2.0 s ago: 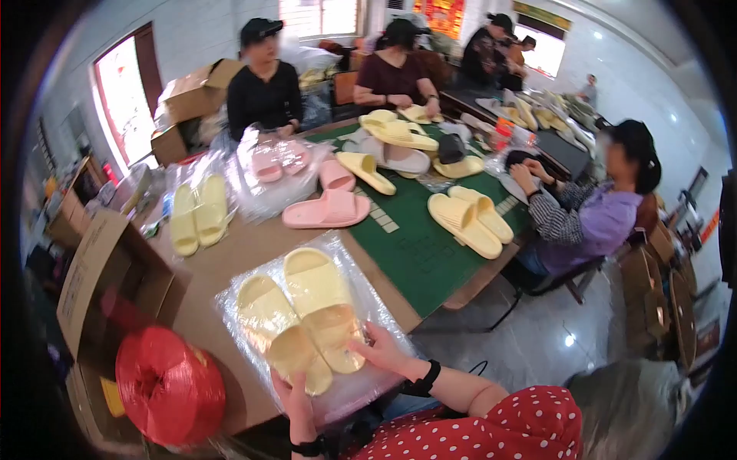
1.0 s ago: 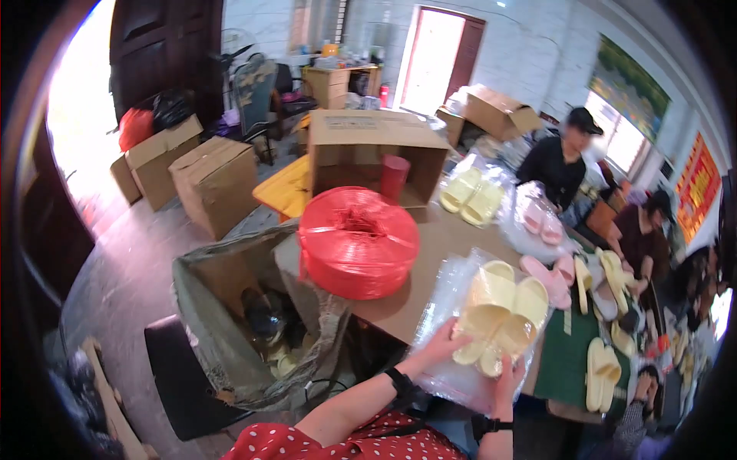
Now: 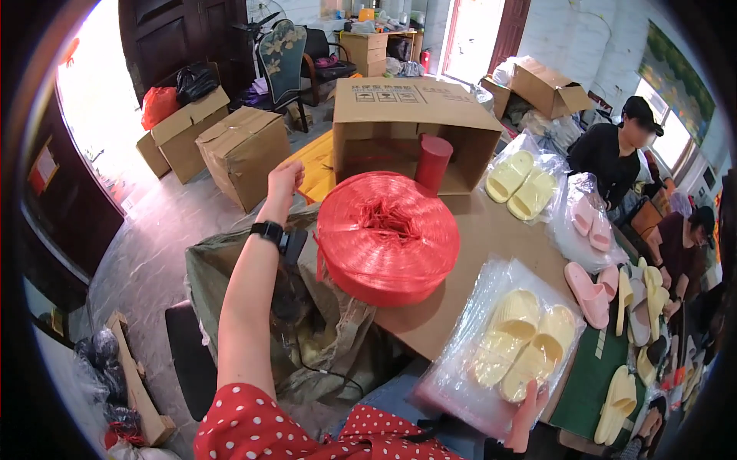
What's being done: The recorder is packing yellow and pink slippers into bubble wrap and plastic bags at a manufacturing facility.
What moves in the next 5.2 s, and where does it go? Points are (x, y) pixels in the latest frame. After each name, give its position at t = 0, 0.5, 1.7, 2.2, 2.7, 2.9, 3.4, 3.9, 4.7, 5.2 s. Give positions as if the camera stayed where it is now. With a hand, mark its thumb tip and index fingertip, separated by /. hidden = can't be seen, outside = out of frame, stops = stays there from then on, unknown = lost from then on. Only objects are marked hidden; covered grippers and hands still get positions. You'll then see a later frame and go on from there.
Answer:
teal-handled scissors: hidden hidden (351, 299) (523, 398) hidden hidden hidden hidden (647, 411) (650, 398)
left hand: (299, 159)/(301, 162) (325, 167)/(323, 172) (313, 233)/(317, 239) (536, 355)/(536, 353) (492, 379)/(513, 354) (492, 379)/(509, 354) (492, 373)/(508, 350) (491, 378)/(508, 355) (486, 377)/(505, 352) (484, 384)/(500, 355)
right hand: (535, 383)/(539, 374) (529, 409)/(543, 402) (523, 388)/(561, 380) (512, 423)/(518, 404) unknown

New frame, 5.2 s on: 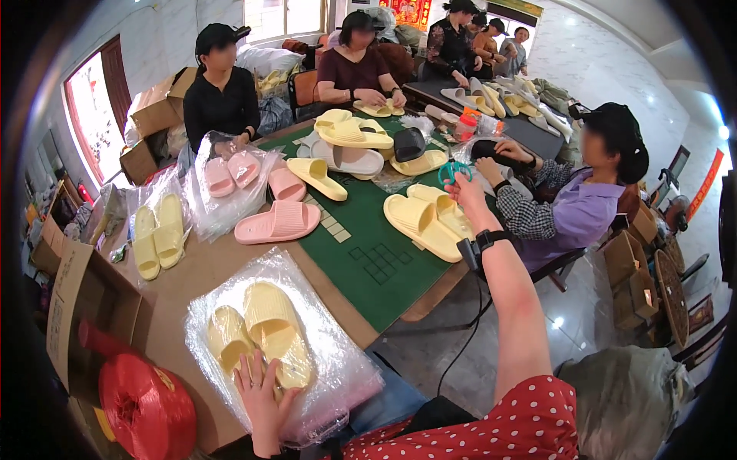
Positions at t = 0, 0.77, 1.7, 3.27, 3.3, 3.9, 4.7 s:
teal-handled scissors: (454, 171) (472, 155) hidden hidden hidden hidden hidden
right hand: (456, 171)/(452, 175) (480, 154)/(474, 157) (309, 370)/(306, 357) (312, 350)/(314, 344) (312, 349)/(314, 343) (316, 345)/(317, 339) (355, 380)/(330, 355)

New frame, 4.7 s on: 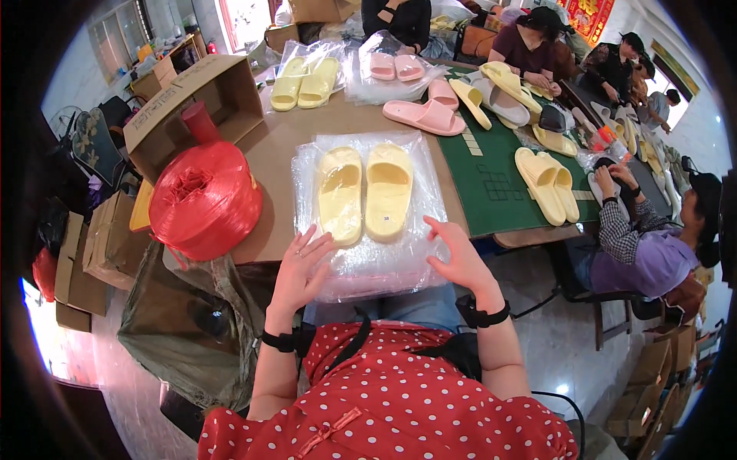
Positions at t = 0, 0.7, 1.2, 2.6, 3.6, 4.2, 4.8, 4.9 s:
left hand: (326, 267)/(330, 243) (323, 287)/(336, 256) (327, 258)/(334, 254) (316, 217)/(308, 200) (348, 231)/(347, 208) (350, 227)/(313, 205) (353, 219)/(324, 193) (356, 216)/(331, 188)
right hand: (430, 261)/(426, 223) (455, 234)/(457, 228) (440, 233)/(437, 233) (358, 240)/(356, 220) (344, 241)/(349, 206) (394, 229)/(409, 199) unknown

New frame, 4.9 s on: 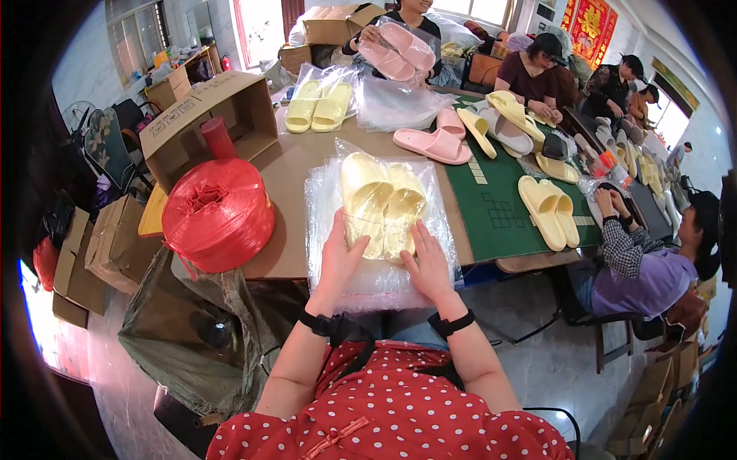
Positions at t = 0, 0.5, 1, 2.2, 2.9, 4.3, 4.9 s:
bagged pair of yellow slippers: (381, 207) (373, 194) (371, 195) (376, 189) (350, 213) hidden hidden
left hand: (366, 240)/(343, 212) (349, 243)/(340, 220) (345, 243)/(336, 219) (346, 238)/(340, 218) (330, 280)/(335, 254) (248, 357)/(220, 355) (357, 261)/(357, 234)
right hand: (402, 254)/(415, 226) (401, 248)/(441, 210) (388, 246)/(408, 215) (392, 238)/(410, 219) (382, 261)/(396, 230) (379, 265)/(395, 235) (372, 266)/(391, 236)

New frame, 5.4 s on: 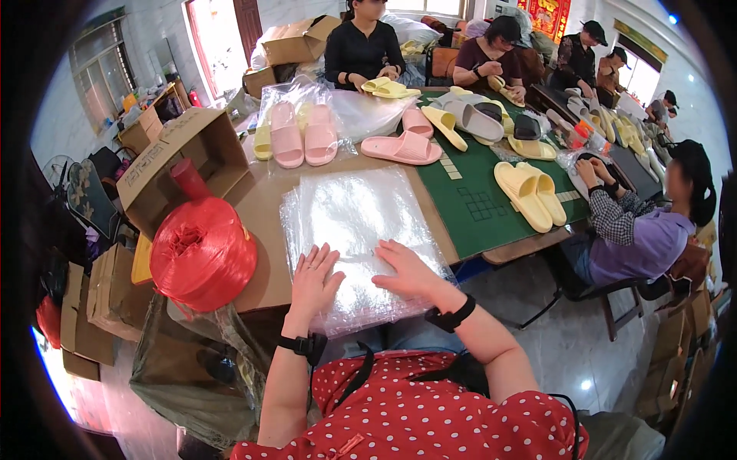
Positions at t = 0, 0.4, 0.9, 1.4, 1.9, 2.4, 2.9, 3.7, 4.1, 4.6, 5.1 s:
pair of pink slippers: (405, 140) (405, 140) (405, 140) (399, 103) (338, 169) (360, 208) (358, 210) (366, 252) (385, 250) (459, 254) (464, 256)
left hand: (340, 275)/(335, 254) (339, 275)/(334, 253) (343, 282)/(335, 260) (343, 277)/(335, 255) (342, 275)/(336, 254) (345, 275)/(336, 252) (345, 276)/(336, 253) (338, 275)/(335, 257) (342, 273)/(334, 252) (349, 276)/(333, 245) (365, 292)/(363, 265)
right hand: (375, 281)/(379, 250) (425, 186)/(427, 183) (417, 148)/(416, 146) (439, 103)/(433, 99) (410, 108)/(392, 107) (380, 176)/(383, 168) (345, 209)/(364, 201) (363, 256)/(373, 248) (379, 245)/(392, 247) (466, 255)/(474, 261) (473, 256)/(478, 259)

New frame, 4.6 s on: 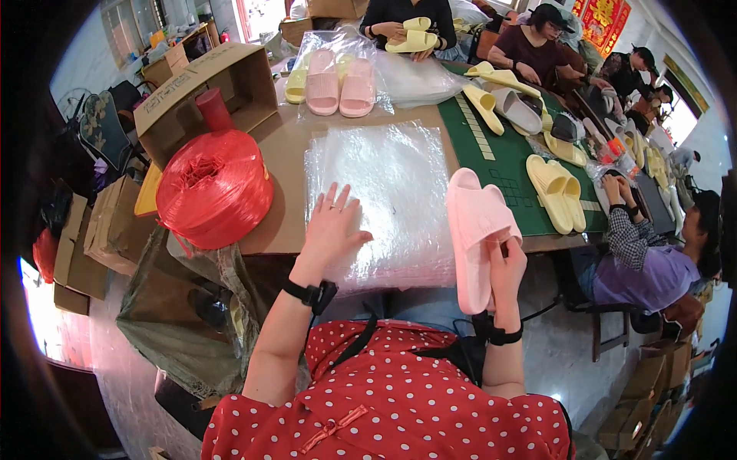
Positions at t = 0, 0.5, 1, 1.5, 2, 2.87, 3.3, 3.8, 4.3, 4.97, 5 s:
pair of pink slippers: (483, 235) (488, 237) (477, 239) (437, 249) (422, 259) (417, 276) (418, 279) (428, 258) (403, 205) (386, 183) (388, 183)
clear plastic bag: (385, 202) (385, 200) (381, 199) (388, 190) (394, 186) (400, 185) (406, 184) (430, 186) (446, 201) (398, 194) (399, 194)
left hand: (367, 234)/(357, 200) (380, 253)/(383, 226) (371, 247)/(373, 229) (370, 242)/(371, 230) (365, 244)/(369, 228) (364, 221)/(370, 213) (365, 218)/(374, 207) (383, 237)/(398, 222) (407, 259)/(423, 242) (356, 262)/(352, 221) (355, 262)/(350, 222)
right hand: (490, 238)/(496, 245) (496, 240)/(500, 244) (487, 242)/(490, 243) (455, 257)/(462, 259) (441, 268)/(448, 260) (425, 286)/(438, 285) (422, 292)/(435, 287) (420, 265)/(431, 262) (417, 208)/(403, 207) (375, 212)/(391, 187) (376, 219)/(393, 192)

